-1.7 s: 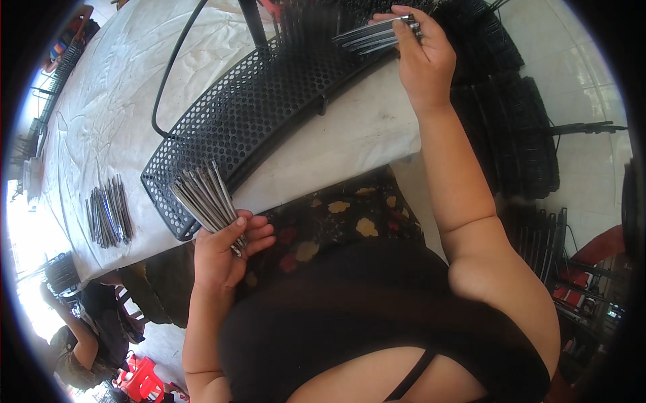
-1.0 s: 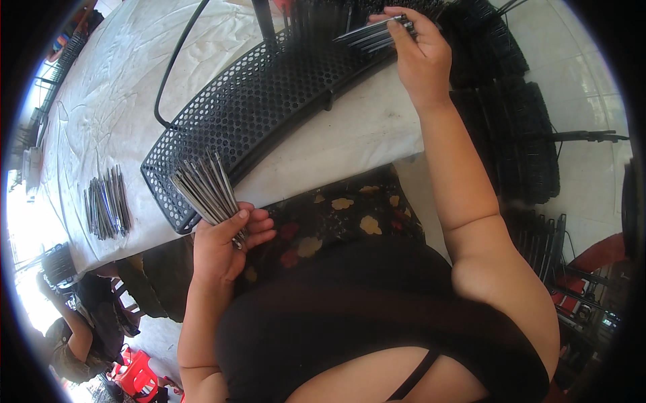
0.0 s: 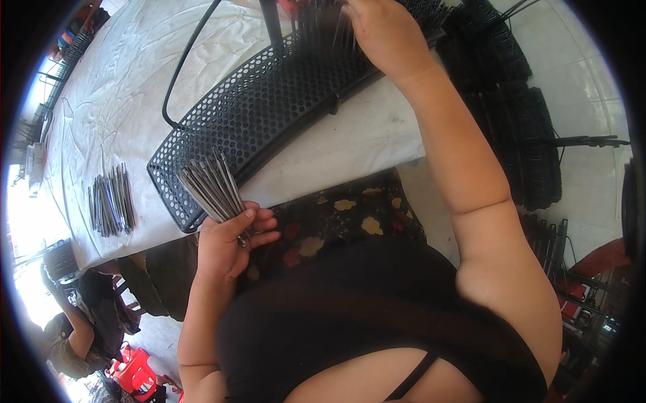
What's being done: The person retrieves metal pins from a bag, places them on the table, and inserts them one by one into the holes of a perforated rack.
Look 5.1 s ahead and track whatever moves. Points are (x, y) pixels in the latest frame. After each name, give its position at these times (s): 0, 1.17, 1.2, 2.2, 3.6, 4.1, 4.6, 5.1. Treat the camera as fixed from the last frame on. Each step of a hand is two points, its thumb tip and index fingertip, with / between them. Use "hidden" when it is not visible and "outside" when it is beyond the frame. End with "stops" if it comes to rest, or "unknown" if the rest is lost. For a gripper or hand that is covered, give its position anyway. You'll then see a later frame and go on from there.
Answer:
large bundle of metal pins: (215, 192) (216, 190) (216, 190) (226, 189) (222, 190) (228, 191) (227, 199) (220, 200)
small bunch of metal pins: (341, 22) hidden hidden (262, 164) (267, 138) (267, 172) (264, 191) (255, 193)
left hand: (249, 210)/(254, 205) (250, 208)/(256, 202) (250, 207)/(256, 202) (262, 208)/(273, 204) (248, 203)/(264, 196) (258, 206)/(268, 195) (255, 220)/(267, 194) (257, 216)/(264, 202)
right hand: (350, 5)/outside (377, 17)/(379, 10) (375, 18)/(378, 13) (259, 150)/(258, 145) (267, 142)/(262, 128) (263, 159)/(260, 157) (250, 187)/(246, 185) (244, 176)/(233, 157)

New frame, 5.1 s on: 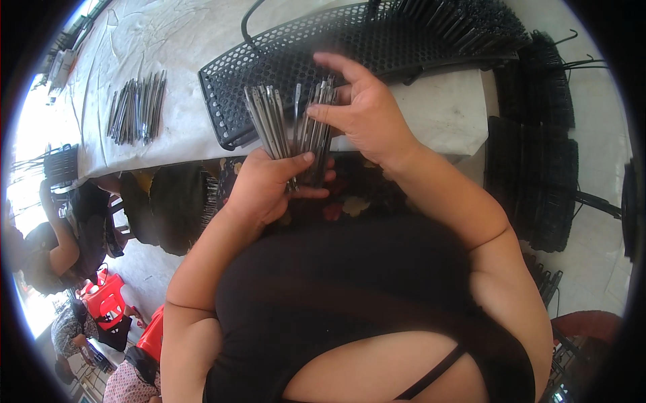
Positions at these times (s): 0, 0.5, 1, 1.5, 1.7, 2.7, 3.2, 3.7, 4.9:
small bunch of metal pins: (317, 129) (340, 108) (450, 10) (420, 3) (403, 7) (433, 9) (423, 5) (423, 4) outside
left hand: (308, 154)/(317, 143) (306, 149)/(313, 142) (289, 138)/(307, 132) (298, 144)/(308, 137) stops
right hand: (312, 107)/(305, 86) (346, 73)/(336, 69) (466, 6)/outside (436, 5)/outside (425, 13)/outside (451, 11)/outside (439, 8)/outside (439, 6)/outside outside

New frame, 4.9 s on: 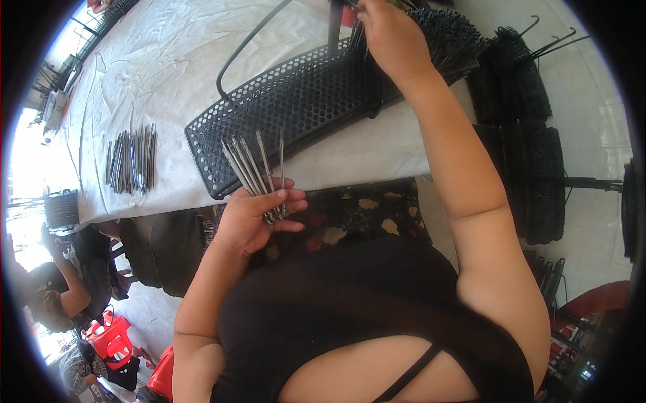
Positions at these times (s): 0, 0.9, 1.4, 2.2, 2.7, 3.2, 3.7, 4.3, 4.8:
large bundle of metal pins: (252, 173) (251, 170) (253, 161) (265, 160) (259, 160) (259, 163) (262, 160) (267, 160) (261, 163)
small bunch of metal pins: (356, 32) (380, 39) (304, 134) (309, 115) (312, 104) (350, 35) (348, 36) (296, 149) (298, 162)
left hand: (283, 191)/(289, 183) (278, 182)/(284, 179) (286, 181)/(294, 175) (292, 182)/(301, 176) (287, 182)/(295, 175) (280, 182)/(289, 178) (283, 180)/(291, 177) (293, 182)/(304, 178) (288, 178)/(297, 174)
right hand: (364, 10)/(366, 10) (389, 28)/(389, 16) (305, 109)/(299, 88) (312, 105)/(305, 90) (320, 80)/(314, 54) (354, 12)/outside (350, 11)/(353, 4) (288, 143)/(283, 137) (290, 151)/(291, 147)

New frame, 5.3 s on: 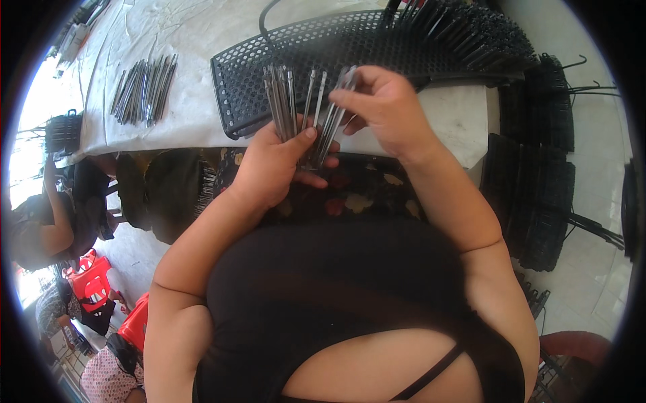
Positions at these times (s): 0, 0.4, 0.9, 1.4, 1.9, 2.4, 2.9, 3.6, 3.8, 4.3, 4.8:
large bundle of metal pins: (286, 109) (287, 118) (283, 120) (272, 123) (281, 124) (278, 123) (293, 122) (277, 122) stops
small bunch of metal pins: (334, 113) (329, 119) (324, 127) (316, 129) (318, 130) (317, 130) (329, 131) (493, 59) (497, 63) (488, 62) (487, 60)
left hand: (313, 128)/(321, 129) (298, 123)/(319, 125) (312, 138)/(329, 134) (297, 139)/(313, 133) (305, 142)/(320, 136) (306, 142)/(321, 134) (317, 149)/(326, 142) (307, 143)/(316, 141) stops
right hand: (331, 98)/(331, 96) (340, 145)/(323, 138) (318, 116)/(313, 117) (307, 119)/(302, 115) (309, 113)/(306, 111) (311, 117)/(307, 114) (328, 101)/(319, 83) (519, 63)/(520, 51) (519, 66)/(519, 52) (508, 66)/(506, 52) (506, 62)/(503, 48)

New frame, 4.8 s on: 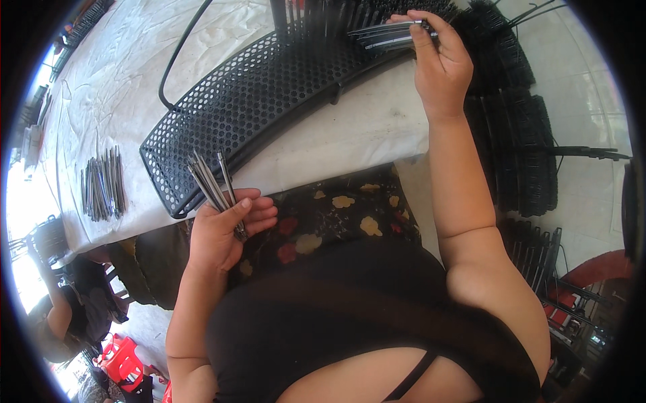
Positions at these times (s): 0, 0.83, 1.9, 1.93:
small bunch of metal pins: (392, 35) (373, 31) stops
right hand: (413, 27)/(404, 12) (395, 27)/(383, 14) stops

